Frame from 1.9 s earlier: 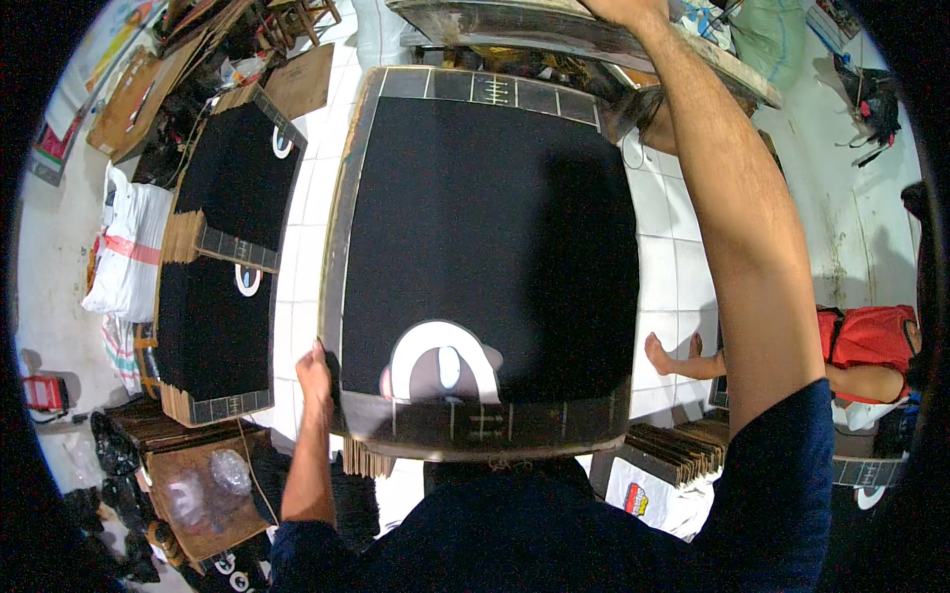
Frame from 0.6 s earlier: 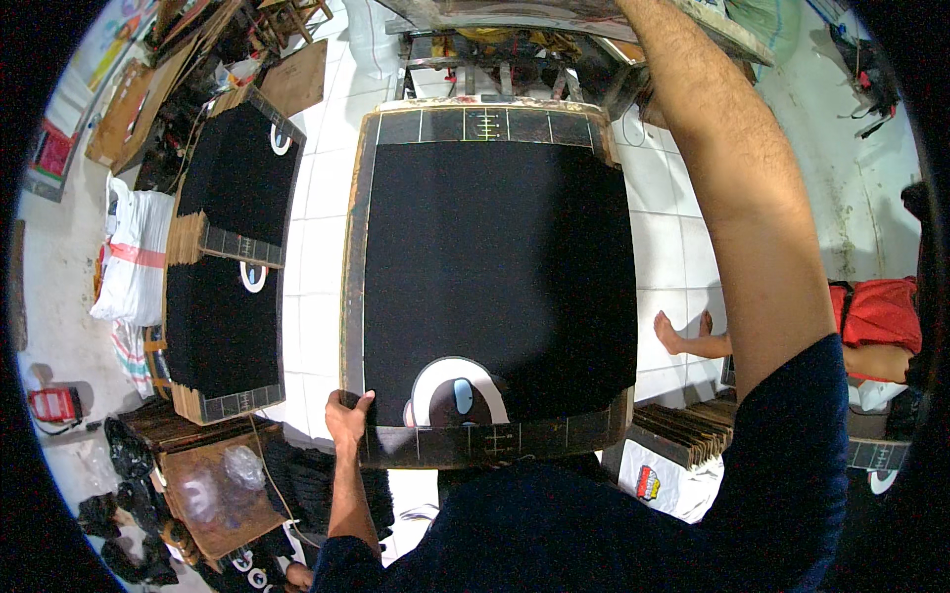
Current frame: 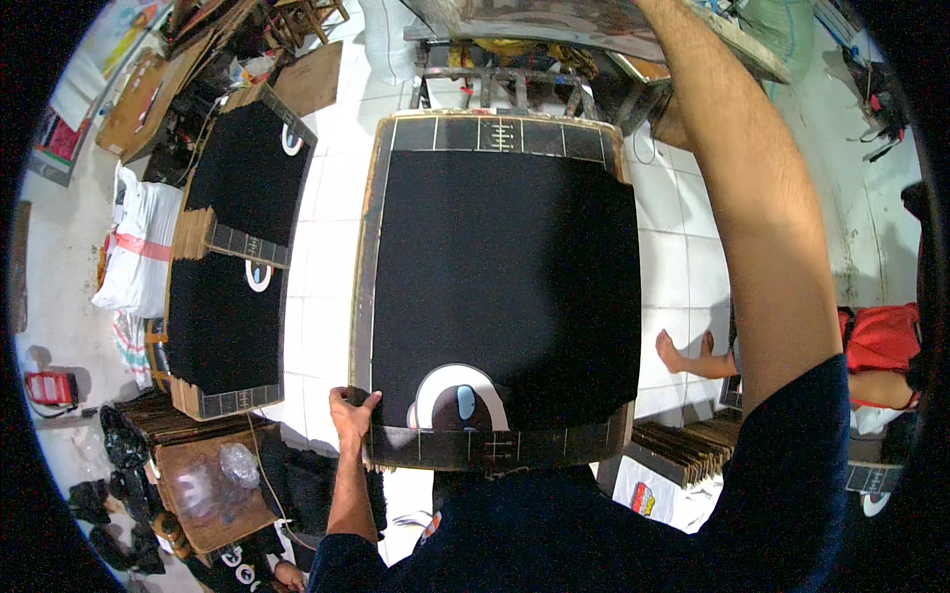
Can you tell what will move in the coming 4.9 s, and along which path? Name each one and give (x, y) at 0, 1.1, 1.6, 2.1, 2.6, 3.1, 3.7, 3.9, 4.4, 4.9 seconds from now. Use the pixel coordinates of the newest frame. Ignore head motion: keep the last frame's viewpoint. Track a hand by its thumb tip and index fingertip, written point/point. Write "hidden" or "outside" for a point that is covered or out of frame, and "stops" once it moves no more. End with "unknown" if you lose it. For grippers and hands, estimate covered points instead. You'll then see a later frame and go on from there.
hinged screen printing frame: (579, 21) (543, 166) stops
wooden squeegee: hidden (532, 209) (532, 149) (538, 203) (540, 182) (539, 185) (533, 208) (528, 156) (531, 219) (532, 209)
board with black printed fabric: (499, 288) (490, 263) stops
left hand: (377, 394)/(347, 391) (469, 267)/(423, 225) (467, 269)/(420, 228) (471, 265)/(421, 225) (472, 268)/(420, 227) (470, 271)/(422, 229) (468, 271)/(421, 227) (468, 272)/(421, 227) (469, 269)/(421, 225) (470, 264)/(412, 223)
right hand: outside (524, 215)/(533, 204) (526, 153)/(527, 139) (536, 211)/(535, 196) (540, 186)/(538, 175) (532, 193)/(534, 178) (533, 215)/(529, 200) (525, 162)/(528, 146) (531, 222)/(526, 210) (537, 210)/(529, 201)

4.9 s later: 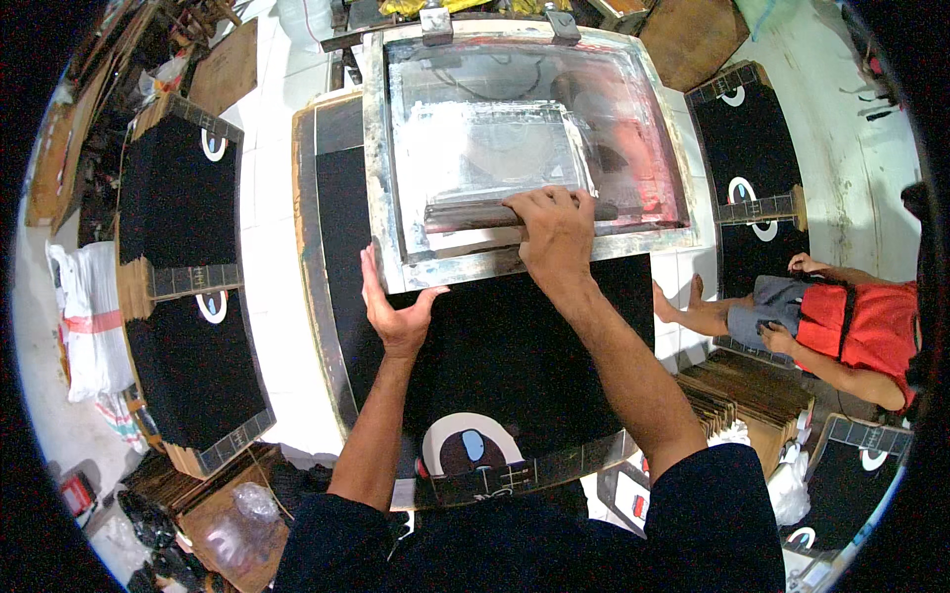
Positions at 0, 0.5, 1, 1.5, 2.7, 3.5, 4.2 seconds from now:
hinged screen printing frame: (528, 145) (522, 145) (529, 148) (543, 150) outside outside outside
wooden squeegee: (520, 211) (519, 214) (493, 117) (526, 252) hidden outside outside
board with black printed fabric: hidden hidden hidden hidden (354, 353) (233, 460) (394, 271)
left hand: (445, 285)/(361, 252) (445, 288)/(368, 258) (439, 293)/(361, 265) (437, 279)/(359, 248) (357, 449)/(351, 444) (217, 526)/(208, 531) (549, 439)/(534, 409)
right hand: (526, 211)/(514, 199) (522, 221)/(513, 198) (486, 126)/(483, 107) (507, 261)/(517, 236) unknown

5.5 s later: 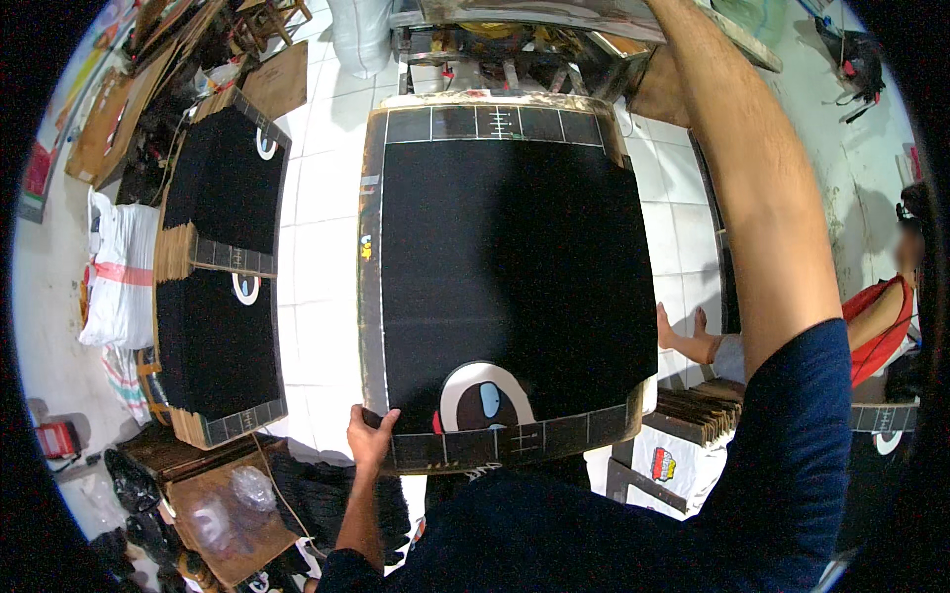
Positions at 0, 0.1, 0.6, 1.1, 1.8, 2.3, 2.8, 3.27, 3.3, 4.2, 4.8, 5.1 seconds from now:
hinged screen printing frame: (594, 18) (598, 16) (643, 35) (580, 5) (553, 139) (545, 144) (545, 144) (557, 145) (558, 145) (556, 153) (543, 146) (543, 146)
wooden squeegee: hidden hidden hidden outside (534, 188) (523, 108) (528, 165) (524, 150) (523, 145) (548, 167) (538, 190) (527, 118)
board with black printed fabric: (508, 279) (508, 274) (509, 276) (510, 265) (504, 259) stops
left hand: (396, 411)/(368, 410) (401, 409)/(372, 408) (402, 401)/(366, 399) (409, 369)/(366, 362) (444, 225)/(409, 228) (471, 257)/(426, 215) (473, 251)/(426, 212) (462, 253)/(418, 213) (461, 254)/(418, 213) (460, 251)/(417, 210) (475, 251)/(427, 214) (475, 253)/(428, 215)
right hand: outside outside outside outside (515, 196)/(529, 181) (509, 113)/(511, 100) (524, 169)/(517, 161) (514, 146)/(510, 144) (514, 139)/(510, 137) (542, 162)/(539, 154) (536, 191)/(534, 179) (517, 123)/(517, 103)

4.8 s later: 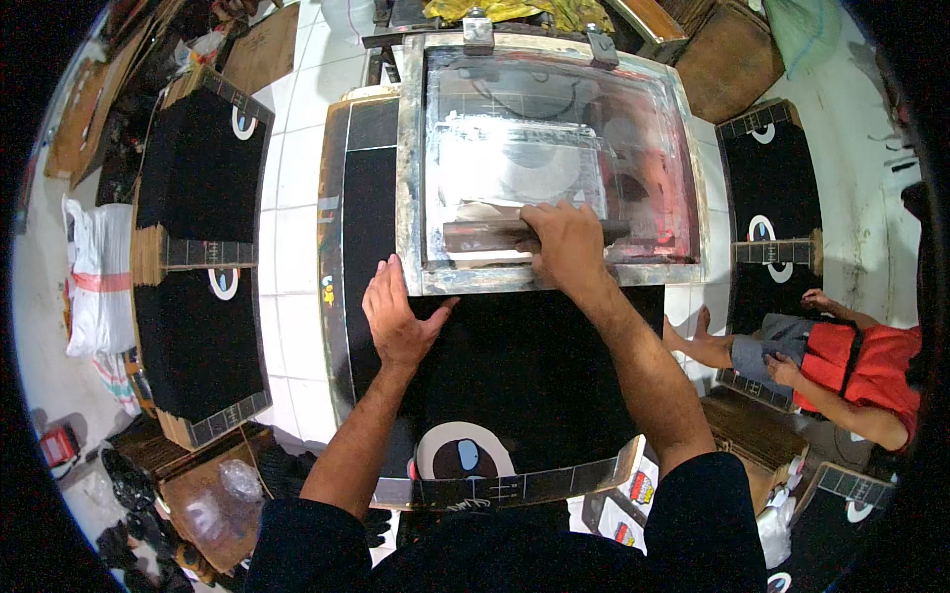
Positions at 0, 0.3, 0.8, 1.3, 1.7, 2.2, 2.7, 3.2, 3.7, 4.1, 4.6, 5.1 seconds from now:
hinged screen printing frame: (546, 160) (546, 160) (546, 160) (546, 160) (546, 160) (546, 160) (555, 167) (549, 167) (548, 164) (555, 161) (624, 20) outside
wooden squeegee: (534, 234) (530, 127) (539, 131) (540, 198) (531, 149) (541, 234) (538, 227) (541, 234) (531, 130) (544, 265) outside outside
left hand: (452, 300)/(392, 257) (452, 302)/(393, 258) (451, 306)/(393, 260) (450, 302)/(392, 258) (448, 302)/(390, 258) (457, 294)/(388, 243) (450, 292)/(400, 254) (452, 293)/(403, 257) (452, 294)/(399, 257) (451, 287)/(396, 248) (355, 213)/(271, 168) (352, 436)/(349, 431)
right hand: (532, 235)/(531, 220) (516, 133)/(519, 106) (534, 124)/(527, 117) (538, 195)/(530, 182) (531, 142)/(527, 136) (544, 240)/(535, 226) (548, 228)/(540, 218) (539, 240)/(537, 219) (529, 143)/(534, 118) (545, 284)/(539, 255) outside unknown

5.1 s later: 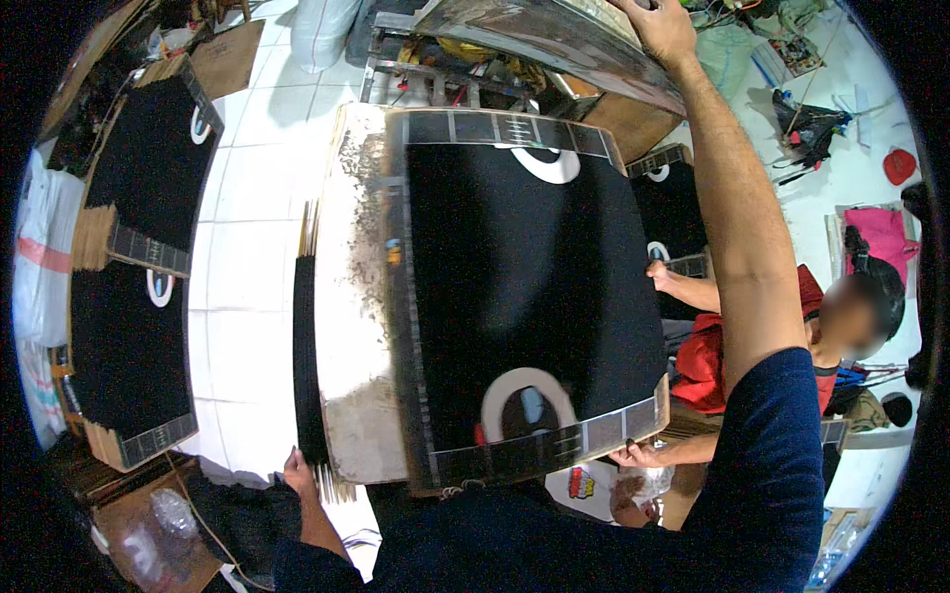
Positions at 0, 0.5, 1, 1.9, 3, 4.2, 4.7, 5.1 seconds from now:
hinged screen printing frame: (564, 39) (577, 38) (556, 25) (567, 49) (571, 64) (574, 46) (517, 164) (498, 179)
wooden squeegee: (608, 25) (618, 5) outside (633, 21) hidden hidden (515, 211) (486, 221)
board with black printed fabric: hidden (299, 369) (246, 315) (364, 302) (439, 302) (439, 299) (449, 295) (449, 295)
left hand: (297, 448)/(293, 445) (296, 485)/(297, 481) (201, 326)/(201, 341) (510, 428)/(500, 395) (309, 432)/(312, 448) (334, 411)/(295, 411) (361, 205)/(399, 202) (427, 284)/(376, 235)
right hand: outside outside outside outside outside/(617, 8) outside (483, 220)/(515, 208) (475, 226)/(485, 213)

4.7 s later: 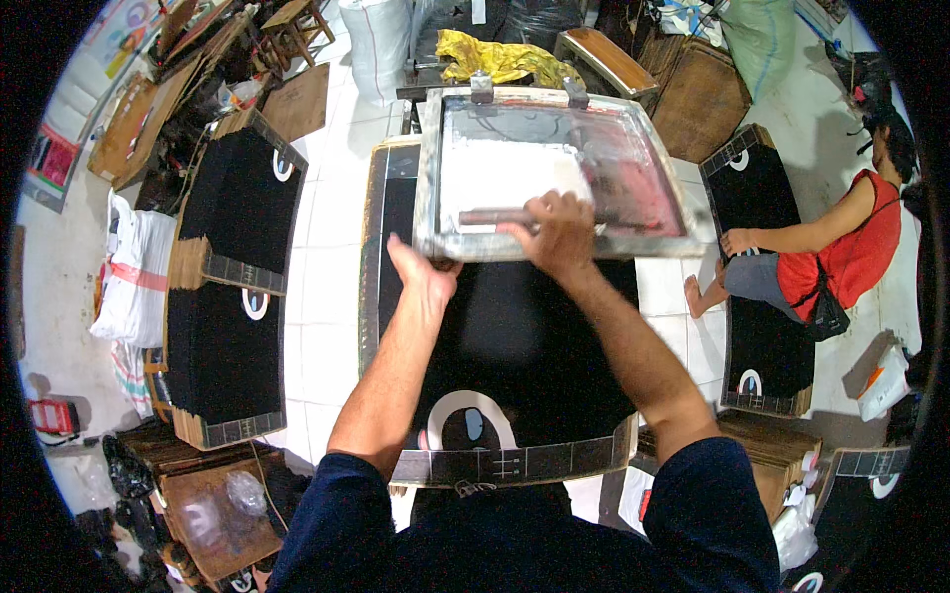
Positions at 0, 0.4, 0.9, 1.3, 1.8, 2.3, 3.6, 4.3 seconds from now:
hinged screen printing frame: (549, 172) (538, 189) (536, 192) (536, 192) (536, 192) (538, 191) (538, 191) (580, 96)
wooden squeegee: (534, 219) (525, 232) (523, 176) (524, 180) (524, 243) (525, 237) (531, 262) (540, 51)
left hand: (390, 229)/(433, 223) (471, 296)/(418, 253) (469, 296)/(418, 258) (470, 295)/(418, 259) (468, 291)/(418, 254) (466, 287)/(417, 246) (463, 286)/(415, 253) (414, 181)/(369, 148)
right hand: (502, 232)/(535, 216) (514, 238)/(524, 224) (514, 180)/(518, 171) (523, 184)/(519, 170) (534, 253)/(528, 235) (538, 241)/(526, 229) (541, 271)/(529, 248) (526, 67)/(572, 49)

